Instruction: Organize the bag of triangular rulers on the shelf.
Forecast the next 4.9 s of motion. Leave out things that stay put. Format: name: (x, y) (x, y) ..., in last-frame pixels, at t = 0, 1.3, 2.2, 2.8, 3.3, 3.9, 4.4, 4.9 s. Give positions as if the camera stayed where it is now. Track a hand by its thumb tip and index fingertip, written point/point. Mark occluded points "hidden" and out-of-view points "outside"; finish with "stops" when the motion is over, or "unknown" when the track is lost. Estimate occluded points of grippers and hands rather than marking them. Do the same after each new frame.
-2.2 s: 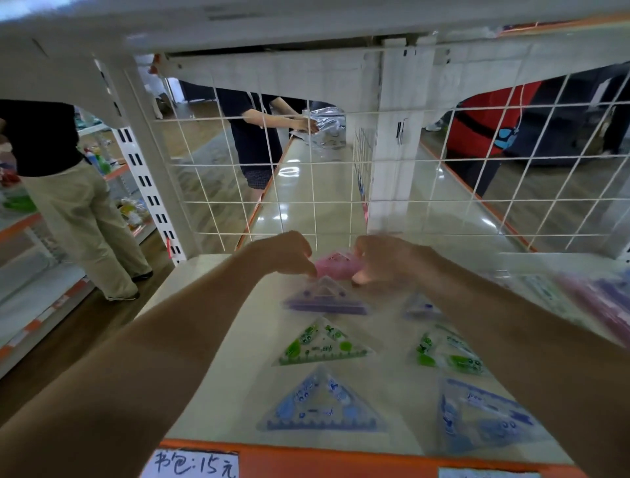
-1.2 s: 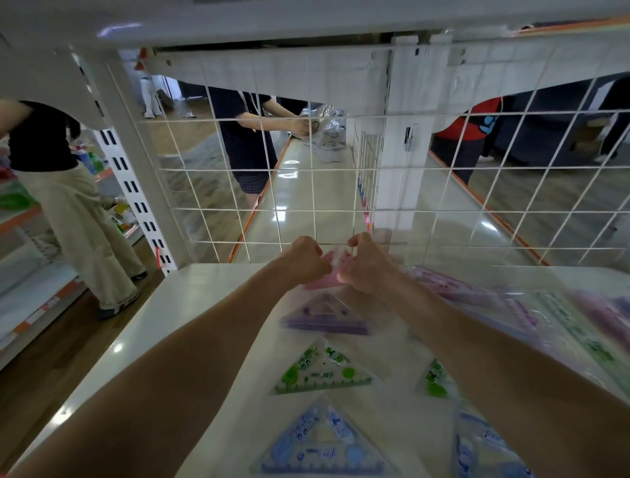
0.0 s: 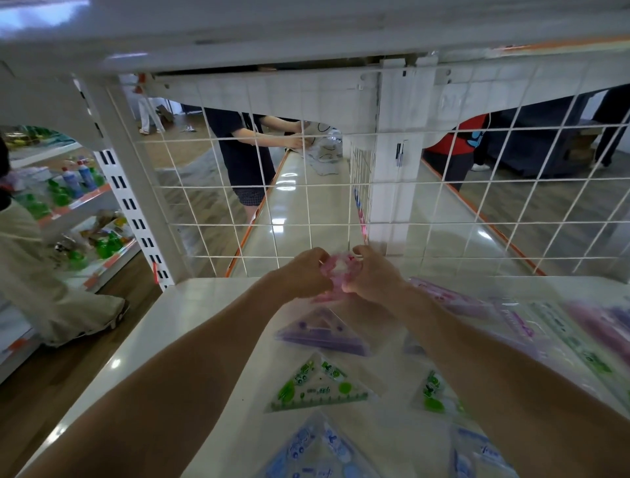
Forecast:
pink isosceles triangle ruler pack: (338, 276) (328, 283) (324, 281) (323, 285) (326, 288) (322, 290) stops
left hand: (336, 284)/(333, 262) (317, 271)/(319, 276) (311, 266)/(311, 258) (316, 269)/(308, 280) (309, 273)/(308, 267) (304, 291)/(301, 267) (296, 339)/(308, 298) (308, 336)/(306, 314)
right hand: (342, 285)/(351, 248) (336, 279)/(319, 265) (343, 270)/(333, 274) (329, 275)/(346, 293) (349, 276)/(349, 291) (341, 286)/(333, 270) (342, 350)/(335, 325) (356, 335)/(351, 332)

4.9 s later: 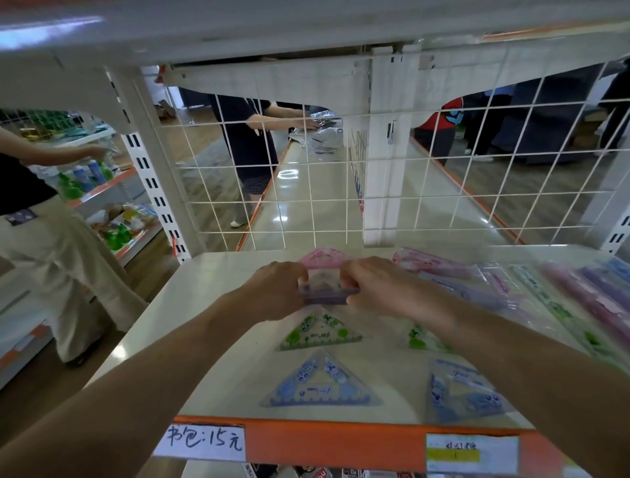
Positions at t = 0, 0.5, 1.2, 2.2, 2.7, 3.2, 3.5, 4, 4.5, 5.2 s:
purple isosceles triangle ruler pack: (325, 288) (325, 288) (359, 295) stops
pink long triangle ruler pack: (426, 261) (426, 261) (426, 261) (415, 250) (413, 250) (418, 261) (412, 238) (419, 239) (418, 245) (415, 250)
left hand: (311, 294)/(309, 277) (302, 292)/(307, 283) (368, 250)/(366, 238) (403, 233)/(409, 228) (413, 253)/(398, 243) (415, 247)/(407, 230) (404, 235)/(403, 219) (400, 230)/(397, 244) (395, 240)/(396, 228) (392, 246)/(389, 246)
right hand: (353, 291)/(348, 289) (352, 291)/(353, 292) (434, 246)/(428, 238) (438, 252)/(442, 250) (407, 261)/(420, 261) (412, 267)/(422, 265) (408, 241)/(414, 240) (426, 235)/(428, 247) (425, 237)/(421, 240) (432, 258)/(425, 245)

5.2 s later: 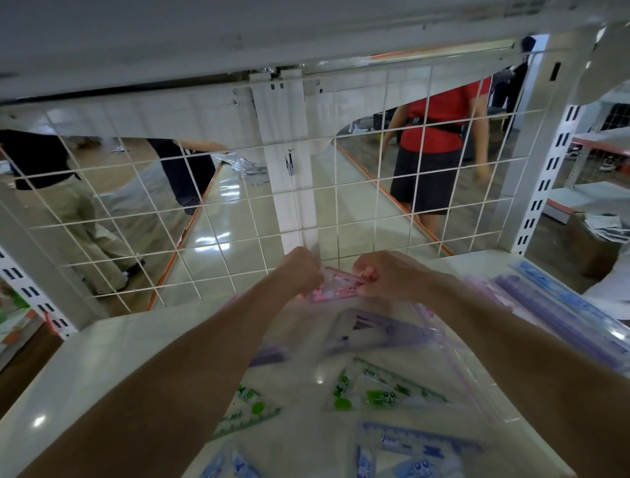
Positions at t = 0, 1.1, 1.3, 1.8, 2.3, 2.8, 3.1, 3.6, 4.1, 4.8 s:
purple long triangle ruler pack: (372, 332) (362, 327) (359, 327) (360, 322) (356, 321) (367, 323) (368, 325) (366, 326) (364, 326) (372, 341)
left hand: (318, 280)/(316, 279) (344, 295)/(334, 314) (357, 292)/(336, 314) (338, 337)/(329, 328) (349, 345)/(331, 328) (339, 340)/(328, 312) (341, 344)/(332, 328) (337, 343)/(326, 331) (335, 344)/(324, 334) (337, 393)/(333, 389)
right hand: (359, 289)/(351, 274) (391, 336)/(402, 333) (381, 342)/(390, 335) (383, 328)/(394, 330) (363, 342)/(375, 326) (372, 324)/(381, 296) (400, 334)/(404, 325) (392, 333)/(396, 322) (392, 331)/(387, 312) (407, 388)/(432, 382)

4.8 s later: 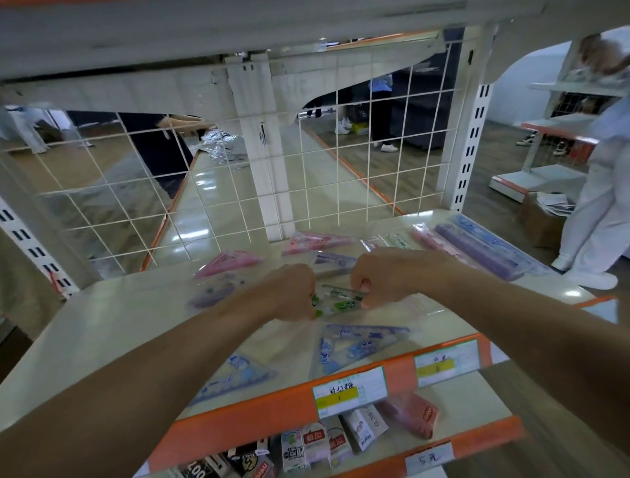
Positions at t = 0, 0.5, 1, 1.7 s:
left hand: (307, 312)/(304, 310) (311, 317)/(307, 290) (342, 356)/(311, 344) (326, 354)/(313, 344)
right hand: (360, 301)/(375, 289) (368, 309)/(348, 282) (364, 344)/(350, 319) (369, 348)/(363, 328)

